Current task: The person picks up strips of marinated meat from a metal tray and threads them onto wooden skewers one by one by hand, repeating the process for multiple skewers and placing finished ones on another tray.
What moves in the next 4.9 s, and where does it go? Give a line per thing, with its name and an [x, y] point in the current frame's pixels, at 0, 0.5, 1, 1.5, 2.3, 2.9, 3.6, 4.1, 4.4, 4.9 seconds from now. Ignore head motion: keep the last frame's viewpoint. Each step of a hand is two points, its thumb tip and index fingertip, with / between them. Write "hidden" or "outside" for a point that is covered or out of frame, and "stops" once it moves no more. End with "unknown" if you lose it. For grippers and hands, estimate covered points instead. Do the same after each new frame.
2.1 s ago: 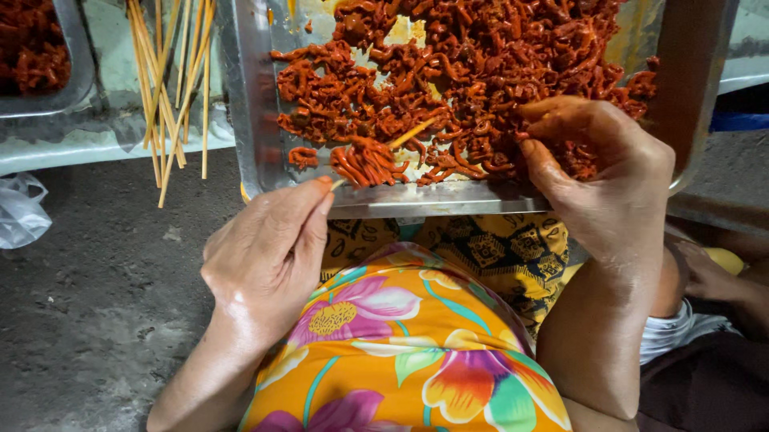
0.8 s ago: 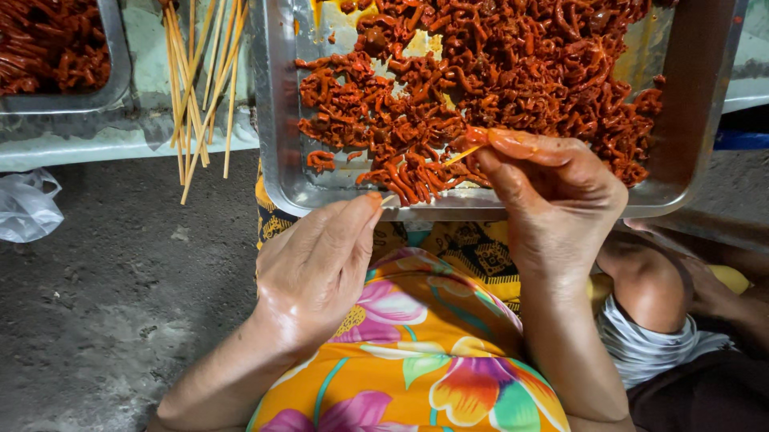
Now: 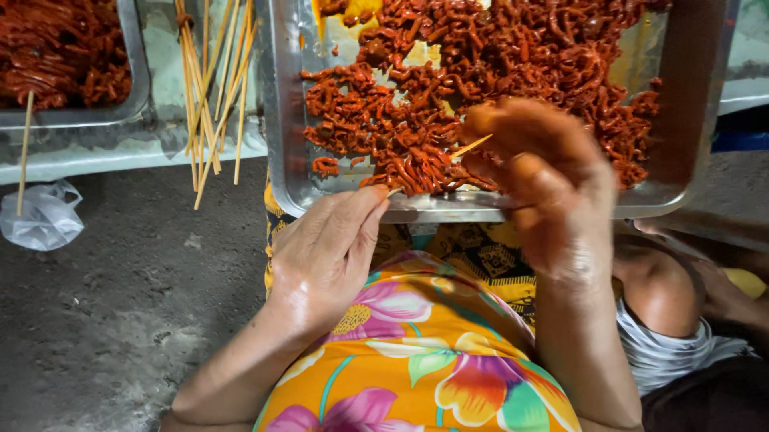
wooden skewer threaded with red meat: [433, 166] [457, 152] [452, 136] [429, 116] [415, 134] [411, 131] [406, 131] stops
left hand: [381, 208]/[376, 190] [390, 201]/[393, 185] [394, 186]/[395, 173] [377, 173]/[389, 169] [360, 182]/[355, 172] [351, 183]/[349, 173] [348, 183]/[343, 172] [352, 186]/[347, 176] [345, 186]/[340, 175] [344, 189]/[342, 179]
right hand: [514, 166]/[516, 115] [475, 155]/[462, 127] [498, 155]/[484, 110] [494, 142]/[477, 122] [565, 180]/[569, 160] [556, 174]/[561, 154] [503, 194]/[504, 171] [493, 182]/[505, 155] [525, 148]/[525, 130] [558, 156]/[570, 121]

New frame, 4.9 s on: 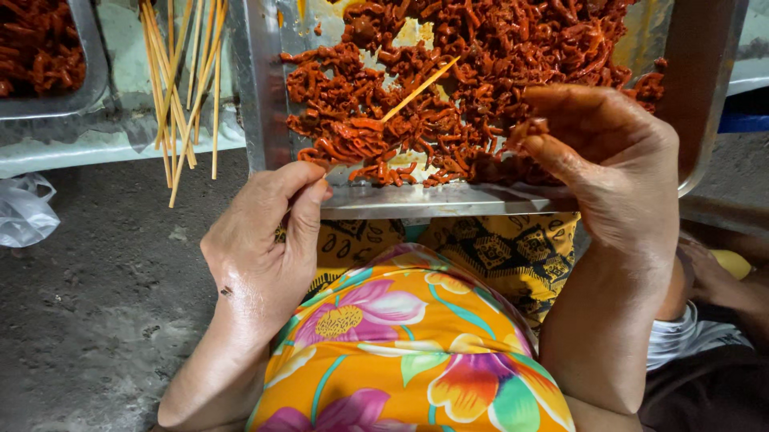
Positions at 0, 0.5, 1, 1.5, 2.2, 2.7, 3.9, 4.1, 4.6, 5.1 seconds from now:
wooden skewer threaded with red meat: [379, 125] [390, 141] [380, 123] [387, 133] [372, 127] [373, 128] [422, 161] stops
red marinated meat strip: [524, 132] [506, 138] hidden hidden hidden hidden hidden hidden hidden hidden
red marinated meat strip: hidden hidden hidden hidden hidden [482, 111] [498, 123] [496, 122] [490, 118] [485, 111]
left hand: [316, 182]/[313, 171] [332, 193]/[327, 180] [317, 181]/[314, 167] [327, 187]/[321, 177] [309, 182]/[308, 171] [313, 182]/[310, 171] [365, 207]/[361, 194] stops
right hand: [536, 141]/[547, 104] [524, 124]/[520, 109] [504, 106]/[500, 81] [501, 144]/[503, 125] [479, 79]/[484, 60] [495, 122]/[498, 103] [530, 121]/[526, 100] [532, 122]/[528, 103] [520, 127]/[526, 113] [504, 144]/[510, 112]

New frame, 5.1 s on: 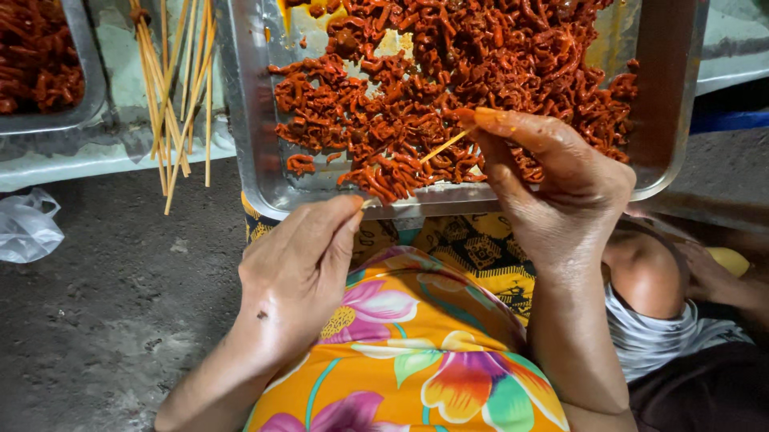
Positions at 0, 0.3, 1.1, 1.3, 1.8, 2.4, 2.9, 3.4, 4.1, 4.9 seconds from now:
wooden skewer threaded with red meat: [411, 168] [414, 174] [406, 174] [406, 175] [407, 175] [407, 171] [410, 158] [426, 148] [337, 128] [323, 131]
red marinated meat strip: [469, 121] [485, 132] [481, 139] [481, 140] [479, 134] [477, 127] [456, 125] [429, 145] hidden hidden
left hand: [356, 218]/[351, 205] [353, 222]/[351, 207] [348, 221]/[345, 207] [349, 219]/[347, 205] [348, 223]/[348, 206] [351, 221]/[351, 202] [353, 200]/[347, 184] [368, 199]/[361, 180] [284, 188]/[274, 180] [271, 191]/[260, 183]
right hand: [488, 152]/[492, 121] [522, 125]/[496, 89] [513, 140]/[511, 116] [513, 141]/[513, 118] [509, 140]/[509, 118] [508, 130]/[508, 109] [494, 134]/[489, 118] [488, 136]/[479, 109] [493, 126]/[496, 108] [393, 172]/[377, 137]

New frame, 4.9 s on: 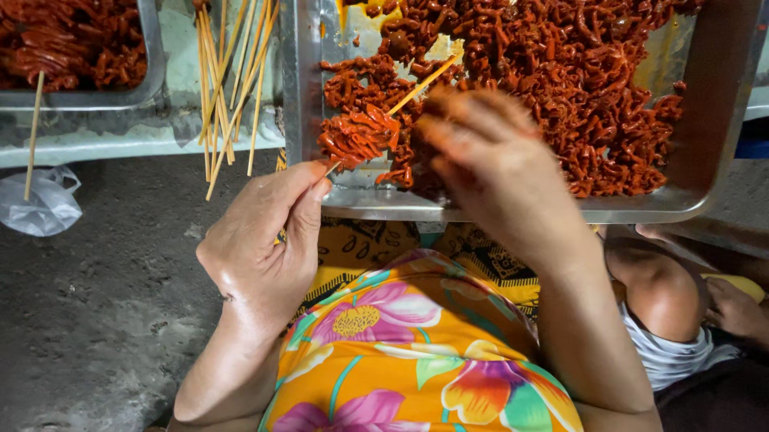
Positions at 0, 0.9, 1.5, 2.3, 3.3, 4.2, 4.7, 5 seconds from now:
wooden skewer threaded with red meat: [382, 120] [385, 116] [389, 125] [476, 165] [456, 157] [429, 88] [434, 73] [437, 69]
red marinated meat strip: hidden hidden hidden [543, 119] [531, 106] hidden hidden hidden
left hand: [323, 177]/[314, 168] [323, 177]/[314, 165] [327, 178]/[317, 169] [408, 210]/[410, 194] [396, 201]/[396, 191] [370, 147]/[374, 132] [382, 139]/[376, 123] [384, 136]/[382, 118]
right hand: [439, 168]/[429, 131] [527, 148]/[535, 132] [456, 141]/[459, 130] [577, 123]/[571, 111] [548, 142]/[568, 130] [502, 143]/[512, 119] [482, 159]/[499, 151] [520, 172]/[529, 147]

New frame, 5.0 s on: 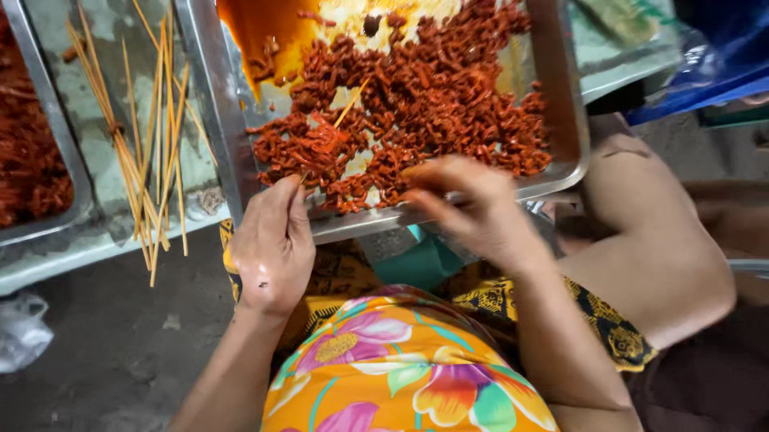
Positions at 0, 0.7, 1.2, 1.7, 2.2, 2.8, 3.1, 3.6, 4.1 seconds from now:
right hand: [418, 195]/[418, 175] [396, 223]/[373, 198] [444, 94]/[438, 76] [472, 155]/[452, 128] [400, 226]/[391, 203] [432, 199]/[433, 178] [397, 223]/[372, 192] [447, 178]/[430, 146] [505, 159]/[500, 146]

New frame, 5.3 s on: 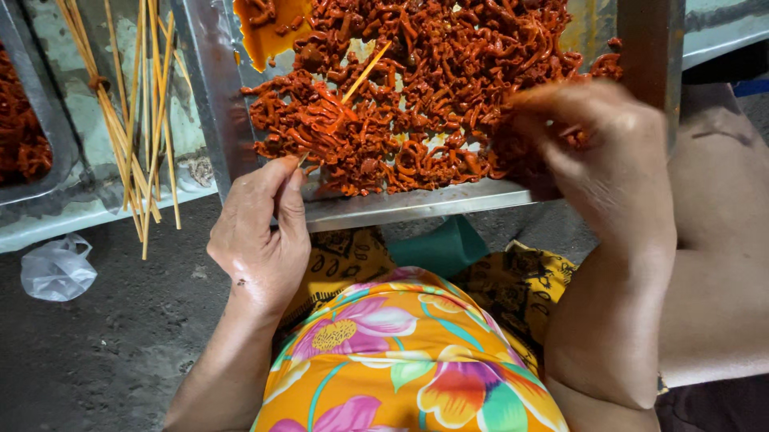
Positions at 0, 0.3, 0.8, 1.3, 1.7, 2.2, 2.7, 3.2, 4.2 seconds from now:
right hand: [528, 124]/[521, 96] [494, 138]/[483, 96] [568, 168]/[553, 142] [510, 109]/[514, 91] [504, 129]/[505, 114] [506, 124]/[515, 91] [584, 118]/[575, 81] [473, 147]/[480, 127] [590, 102]/[598, 79]

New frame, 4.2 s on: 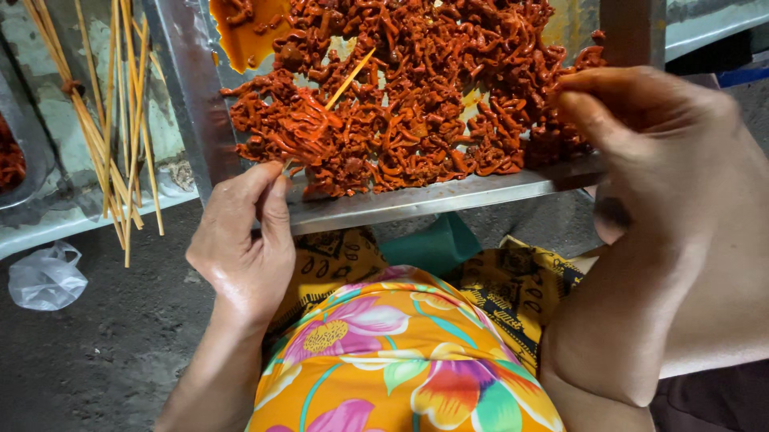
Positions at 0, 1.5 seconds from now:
wooden skewer threaded with red meat: [321, 114] [376, 133]
left hand: [282, 178]/[273, 169] [327, 191]/[319, 179]
right hand: [572, 96]/[580, 73] [528, 129]/[532, 100]

